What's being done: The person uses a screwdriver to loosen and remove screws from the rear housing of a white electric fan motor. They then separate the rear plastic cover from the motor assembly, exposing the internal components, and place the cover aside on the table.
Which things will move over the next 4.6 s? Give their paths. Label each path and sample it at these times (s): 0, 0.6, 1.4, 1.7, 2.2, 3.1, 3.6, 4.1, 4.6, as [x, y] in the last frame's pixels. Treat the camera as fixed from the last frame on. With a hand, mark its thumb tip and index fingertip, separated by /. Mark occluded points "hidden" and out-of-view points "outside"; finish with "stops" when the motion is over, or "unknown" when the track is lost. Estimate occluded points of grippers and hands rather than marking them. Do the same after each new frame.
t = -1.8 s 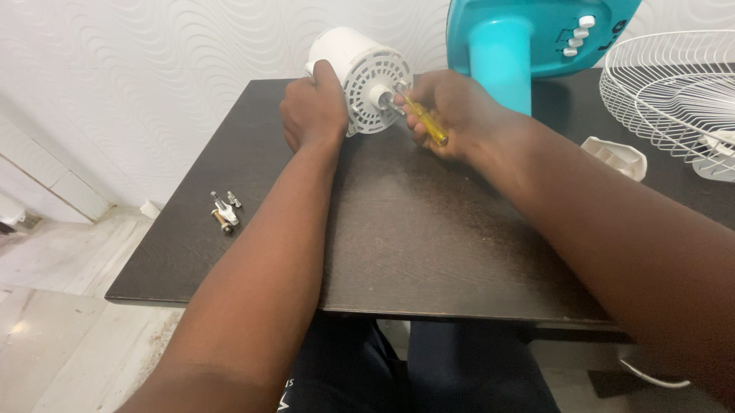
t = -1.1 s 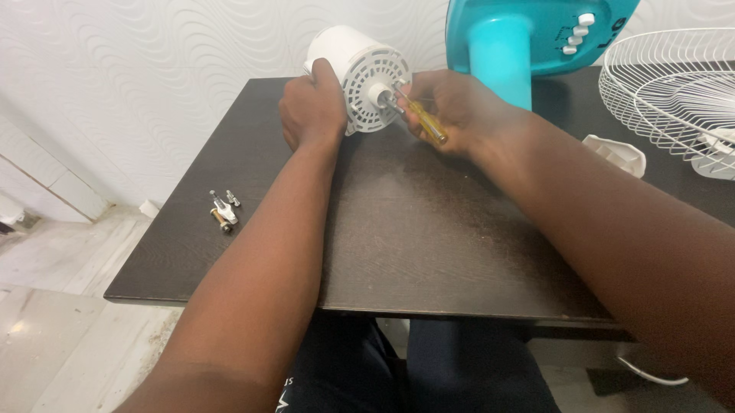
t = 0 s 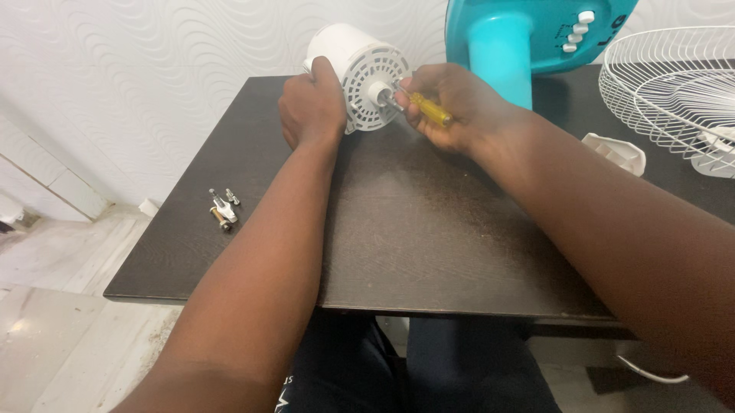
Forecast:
yellow-handled screwdriver: [423, 104] [417, 118] [421, 110] [418, 120] [425, 119] stops
left hand: [318, 60]/[330, 91] [315, 60]/[325, 91] [316, 60]/[326, 90] [316, 60]/[326, 90] [317, 60]/[328, 91] [376, 81]/[348, 84] [380, 73]/[348, 88] stops
right hand: [409, 84]/[404, 89] [397, 97]/[398, 86] [406, 86]/[400, 88] [402, 96]/[401, 88] [401, 92]/[402, 97] [400, 85]/[396, 88] [405, 83]/[400, 84] stops

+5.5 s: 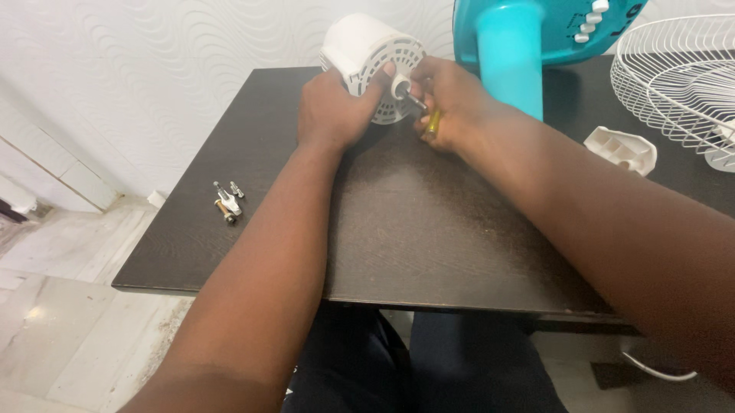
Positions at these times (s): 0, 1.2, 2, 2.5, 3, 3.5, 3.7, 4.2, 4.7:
left hand: [391, 69]/[358, 87] [396, 70]/[361, 85] [395, 66]/[356, 85] [370, 47]/[335, 81] [388, 59]/[381, 55] [395, 71]/[394, 61] [397, 69]/[392, 64] [389, 79]/[379, 71] [372, 75]/[357, 76]
right hand: [415, 71]/[414, 76] [425, 69]/[424, 75] [414, 73]/[407, 80] [419, 65]/[413, 81] [416, 66]/[408, 71] [408, 63]/[401, 74] [410, 63]/[404, 72] [408, 70]/[406, 88] [404, 78]/[394, 88]

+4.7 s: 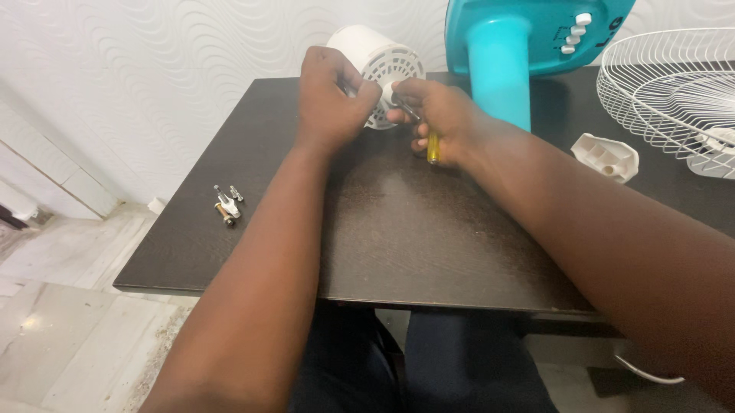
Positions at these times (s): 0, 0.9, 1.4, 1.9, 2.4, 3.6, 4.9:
left hand: [367, 84]/[352, 85] [321, 146]/[291, 144] [336, 152]/[322, 143] [321, 147]/[313, 145] [312, 144]/[304, 140] [326, 154]/[310, 156] [372, 144]/[316, 122]

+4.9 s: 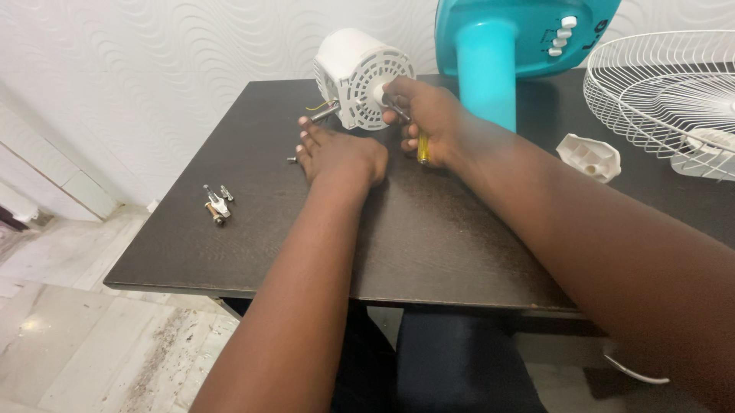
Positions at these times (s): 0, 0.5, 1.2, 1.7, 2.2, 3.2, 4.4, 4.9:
small metal screw: [292, 159] [292, 159] hidden hidden hidden [264, 172] [233, 190] [233, 190]
left hand: [366, 147]/[311, 127] [337, 148]/[293, 135] [301, 152]/[296, 149] [311, 154]/[302, 142] [342, 128]/[332, 125] [323, 152]/[276, 135] [308, 95]/[309, 107] [329, 72]/[338, 98]

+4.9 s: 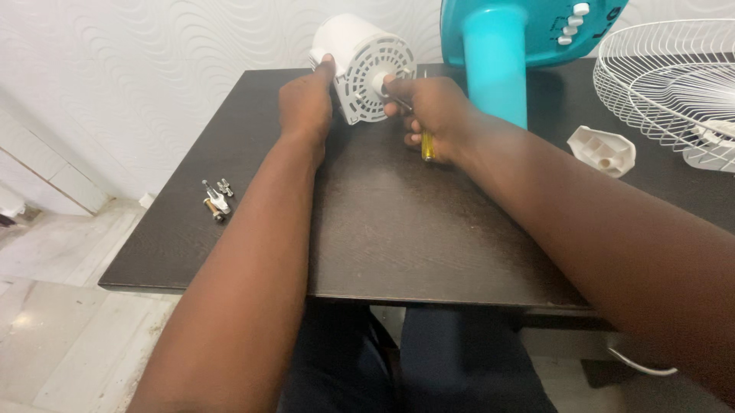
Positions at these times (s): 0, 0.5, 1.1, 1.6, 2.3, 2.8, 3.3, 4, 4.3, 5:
yellow-handled screwdriver: [427, 132] [428, 134] [427, 135] [424, 129] [425, 117] [426, 119] [424, 127] [417, 127] [418, 128] [416, 121]
left hand: [327, 63]/[337, 91] [327, 63]/[343, 90] [326, 63]/[343, 94] [305, 64]/[321, 93] [382, 64]/[372, 35] [383, 70]/[375, 41] [360, 44]/[345, 39] [308, 28]/[307, 43] [307, 31]/[311, 48] [310, 31]/[315, 50]
right hand: [389, 81]/[382, 96] [388, 83]/[386, 102] [390, 74]/[381, 100] [381, 89]/[393, 102] [382, 74]/[410, 56] [385, 76]/[406, 68] [378, 99]/[397, 79] [365, 96]/[389, 79] [367, 98]/[386, 86] [362, 95]/[394, 78]

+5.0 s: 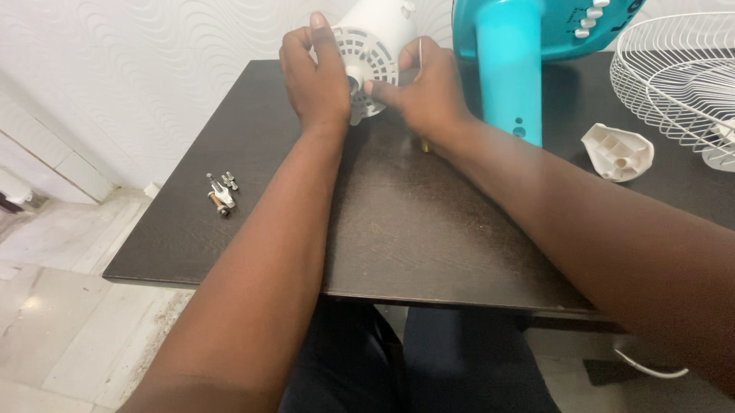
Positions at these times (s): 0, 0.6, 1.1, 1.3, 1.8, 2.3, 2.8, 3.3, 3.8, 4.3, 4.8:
white fan motor: [370, 55] [369, 53] [365, 56] [366, 55] [366, 56] [364, 56] [362, 62] [357, 63] [359, 61] [360, 64] [363, 69]
yellow-handled screwdriver: [424, 115] [416, 118] [427, 120] [430, 119] [429, 122] [431, 121] [429, 124] stops
left hand: [315, 20]/[320, 39] [328, 21]/[324, 41] [317, 28]/[317, 40] [313, 30]/[316, 44] [309, 36]/[317, 47] [309, 36]/[321, 60] [306, 36]/[320, 58] [280, 30]/[312, 56] [301, 34]/[318, 51] [304, 36]/[322, 56] [302, 38]/[318, 72]
right hand: [369, 87]/[402, 69] [369, 89]/[386, 75] [381, 86]/[410, 68] [378, 77]/[408, 60] [376, 72]/[402, 70] [379, 64]/[393, 73] [378, 69]/[389, 84] [375, 70]/[389, 90] [379, 62]/[380, 90] [386, 61]/[380, 91] [389, 62]/[382, 93]

